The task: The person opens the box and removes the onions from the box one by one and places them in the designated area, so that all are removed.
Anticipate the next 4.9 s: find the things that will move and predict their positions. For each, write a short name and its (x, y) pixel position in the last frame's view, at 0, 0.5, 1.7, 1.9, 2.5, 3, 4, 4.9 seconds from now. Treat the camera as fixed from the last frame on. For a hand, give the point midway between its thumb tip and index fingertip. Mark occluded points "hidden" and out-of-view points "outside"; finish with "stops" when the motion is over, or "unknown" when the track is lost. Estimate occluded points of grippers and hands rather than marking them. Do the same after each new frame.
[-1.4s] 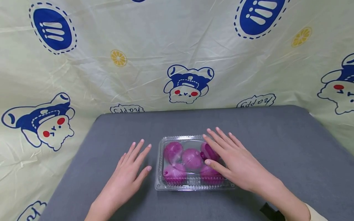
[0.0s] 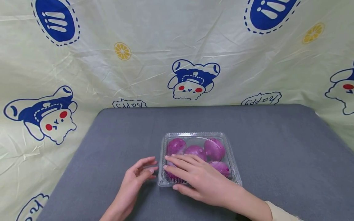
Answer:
left hand: (162, 162) (167, 167) (167, 171) (167, 171) (167, 171) (168, 171) (166, 168) (166, 165)
right hand: (175, 177) (168, 180) (166, 184) (168, 183) (170, 183) (170, 182) (166, 176) (172, 176)

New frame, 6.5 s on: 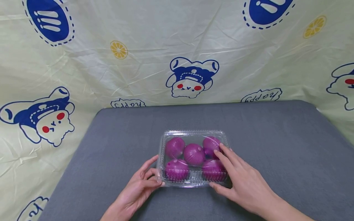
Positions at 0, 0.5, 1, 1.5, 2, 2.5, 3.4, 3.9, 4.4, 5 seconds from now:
clear plastic clamshell box: (197, 158) (197, 158) (197, 157) (196, 156) (196, 155) (196, 152) (196, 149) (195, 145) (195, 145) (195, 148)
left hand: (167, 167) (166, 167) (166, 166) (165, 166) (165, 166) (169, 168) (173, 170) stops
right hand: (218, 167) (223, 167) (225, 166) (229, 155) (240, 132) (237, 122) (233, 106) (225, 107) (220, 119) (221, 125)

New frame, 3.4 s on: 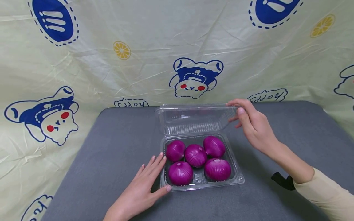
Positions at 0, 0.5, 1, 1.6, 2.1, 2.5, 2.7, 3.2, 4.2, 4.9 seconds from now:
right hand: (237, 107) (229, 107) (223, 120) (225, 125) (227, 129) (230, 135) (229, 138) (218, 153) (217, 153) (220, 150)

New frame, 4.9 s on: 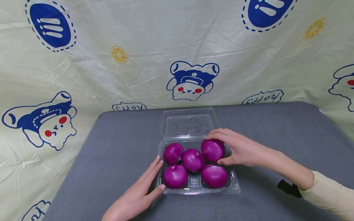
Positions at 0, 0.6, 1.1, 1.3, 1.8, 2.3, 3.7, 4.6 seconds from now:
round purple onion: (213, 150) (220, 147) (234, 140) (240, 139) (248, 141) (250, 146) stops
right hand: (217, 151) (225, 148) (240, 139) (246, 139) (253, 141) (252, 145) (255, 145) (238, 157)

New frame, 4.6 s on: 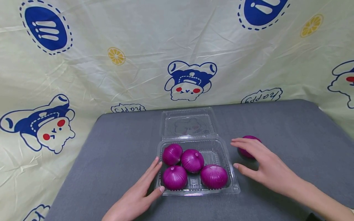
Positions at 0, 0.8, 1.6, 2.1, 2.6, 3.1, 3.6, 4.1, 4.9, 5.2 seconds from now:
large purple onion: (213, 176) (213, 176) (212, 176) (213, 173) (216, 166) (219, 164) (223, 162) (234, 154) (252, 149) (258, 147)
right hand: (237, 156) (219, 174) (213, 176) (214, 172) (217, 165) (220, 165) (227, 162) (236, 155) (254, 151) (261, 148)

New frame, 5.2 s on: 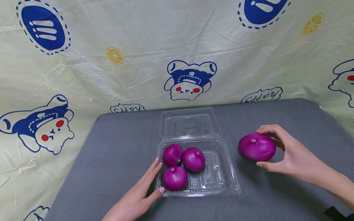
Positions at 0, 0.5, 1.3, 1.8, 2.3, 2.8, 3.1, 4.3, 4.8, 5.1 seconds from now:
large purple onion: (259, 147) (270, 144) (284, 143) (280, 145) (277, 146) stops
right hand: (262, 148) (270, 144) (284, 143) (281, 145) (277, 145) (278, 145) (269, 147) (216, 163) (206, 160) (201, 158)

